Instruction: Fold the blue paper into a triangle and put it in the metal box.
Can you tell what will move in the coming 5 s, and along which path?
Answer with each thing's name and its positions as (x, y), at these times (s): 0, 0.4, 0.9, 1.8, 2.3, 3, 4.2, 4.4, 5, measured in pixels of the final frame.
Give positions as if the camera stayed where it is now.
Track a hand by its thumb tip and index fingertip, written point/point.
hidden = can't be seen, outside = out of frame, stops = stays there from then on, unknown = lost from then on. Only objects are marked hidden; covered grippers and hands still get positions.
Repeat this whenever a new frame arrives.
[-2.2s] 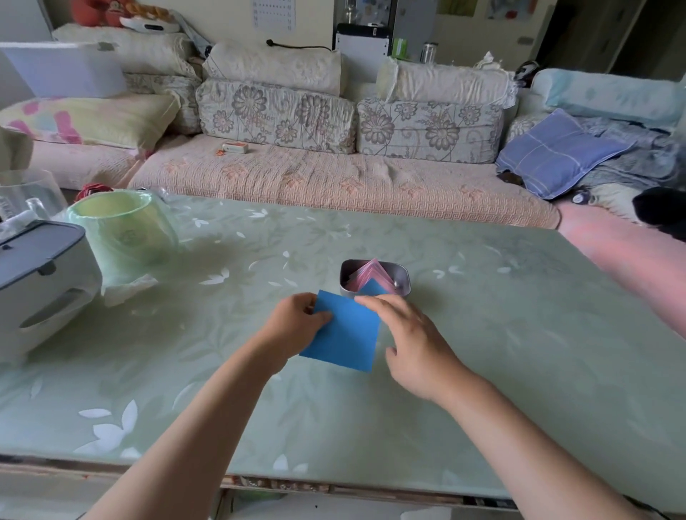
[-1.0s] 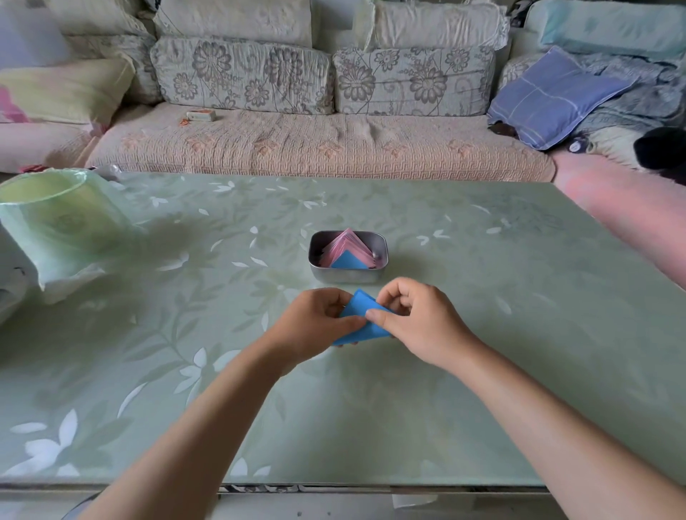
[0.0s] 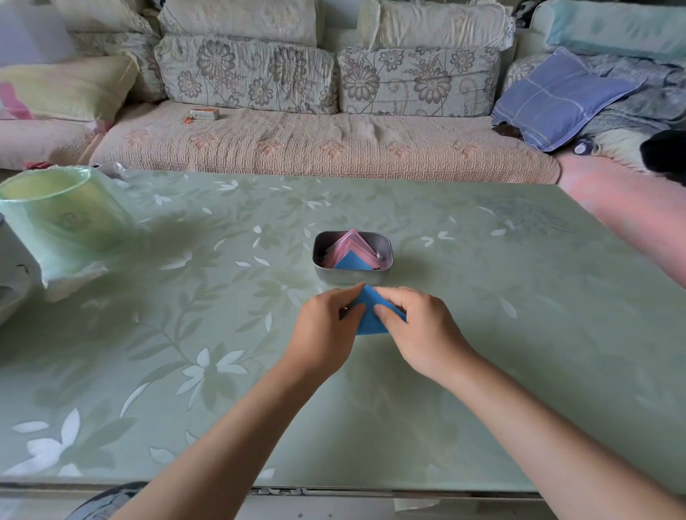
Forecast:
blue paper: (370, 314) (370, 317) (375, 326) (370, 342) (372, 344) (371, 345) (368, 353) (369, 352) (382, 349)
left hand: (357, 303)/(366, 283) (356, 304)/(367, 290) (363, 310)/(368, 317) (359, 342)/(369, 345) (375, 366)/(386, 344) (387, 395)/(389, 360) (318, 384)/(322, 381) (312, 375)/(316, 369) (401, 392)/(395, 359)
right hand: (378, 305)/(364, 294) (380, 304)/(380, 316) (376, 309)/(377, 317) (366, 325)/(375, 318) (375, 330)/(367, 329) (386, 348)/(373, 342) (406, 380)/(381, 356) (405, 384)/(382, 359) (420, 379)/(401, 361)

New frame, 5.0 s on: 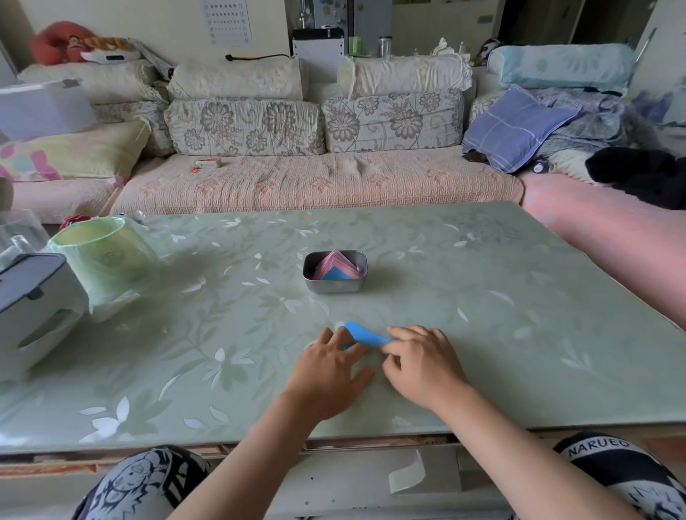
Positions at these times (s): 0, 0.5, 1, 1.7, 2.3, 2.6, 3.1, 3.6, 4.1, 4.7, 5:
blue paper: (358, 337) (361, 340) (359, 338) (363, 317) (358, 324) (355, 331) (331, 313) (352, 323) (360, 314) (344, 314) (349, 316)
left hand: (373, 366)/(369, 344) (362, 354)/(369, 331) (359, 343)/(362, 312) (350, 322)/(361, 296) (353, 313)/(355, 315) (355, 317)/(357, 319) (325, 302)/(329, 306) (345, 318)/(349, 319) (302, 308)/(306, 311) (335, 308)/(339, 308) (341, 308)/(346, 306)
right hand: (389, 356)/(375, 346) (404, 346)/(396, 341) (377, 348)/(380, 334) (375, 321)/(371, 323) (367, 316)/(366, 315) (365, 323)/(368, 324) (388, 310)/(391, 310) (361, 315)/(362, 318) (382, 299)/(382, 304) (387, 307)/(358, 288) (366, 326)/(358, 313)

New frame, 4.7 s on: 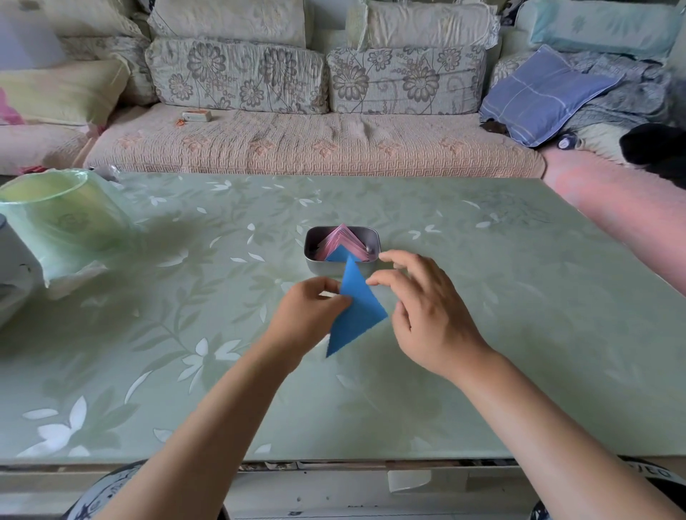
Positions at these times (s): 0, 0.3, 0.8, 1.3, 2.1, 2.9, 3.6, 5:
blue paper: (355, 307) (361, 310) (365, 293) (368, 298) (390, 328) (376, 346) (386, 342) (387, 343)
left hand: (344, 299)/(349, 299) (352, 300)/(357, 297) (353, 301)/(365, 289) (362, 290)/(367, 292) (367, 325)/(377, 310) (358, 337)/(365, 333) (368, 350)/(388, 347) (384, 371)/(395, 358)
right hand: (410, 303)/(375, 277) (381, 324)/(373, 308) (377, 298)/(382, 307) (381, 295)/(385, 285) (390, 317)/(388, 319) (371, 333)/(380, 328) (388, 345)/(385, 325) (394, 333)/(394, 319)

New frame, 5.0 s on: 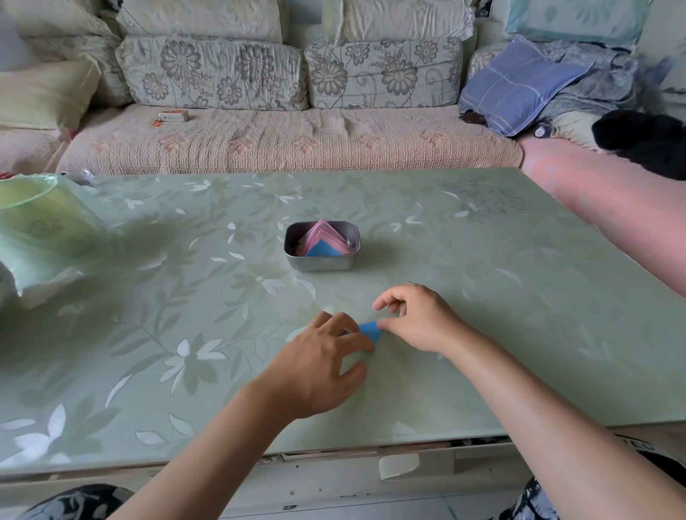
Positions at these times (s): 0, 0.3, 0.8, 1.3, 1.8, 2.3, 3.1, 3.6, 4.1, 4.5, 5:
blue paper: (368, 333) (366, 335) (365, 334) (362, 329) (354, 305) (354, 324) (330, 298) (330, 311) (336, 314) (341, 294) (356, 313)
left hand: (365, 360)/(375, 348) (364, 368)/(373, 356) (373, 348)/(366, 324) (370, 355)/(372, 311) (351, 304)/(350, 301) (350, 304)/(354, 313) (320, 285)/(323, 291) (341, 307)/(350, 309) (314, 302)/(321, 305) (334, 274)/(337, 279) (346, 292)/(354, 298)
right hand: (376, 323)/(375, 310) (380, 321)/(375, 310) (381, 316)/(373, 311) (373, 317)/(374, 312) (367, 292)/(365, 295) (363, 301)/(362, 310) (384, 295)/(384, 299) (350, 307)/(356, 311) (360, 304)/(365, 310) (368, 290)/(374, 299) (358, 293)/(360, 298)

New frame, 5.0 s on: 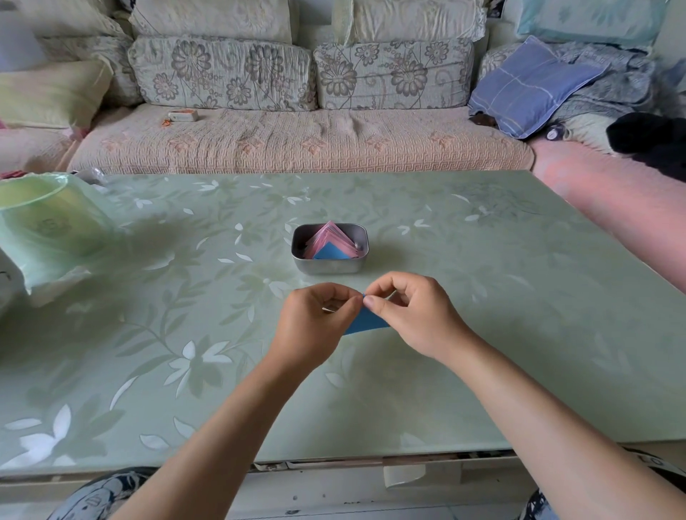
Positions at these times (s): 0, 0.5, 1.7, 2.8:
blue paper: (364, 318) (373, 312) (340, 233) (331, 249)
left hand: (355, 297)/(362, 304) (356, 305)/(361, 312) (299, 259)/(304, 265) (308, 246)/(315, 235)
right hand: (366, 298)/(369, 303) (379, 290)/(378, 299) (351, 229)/(349, 233) (332, 251)/(341, 248)

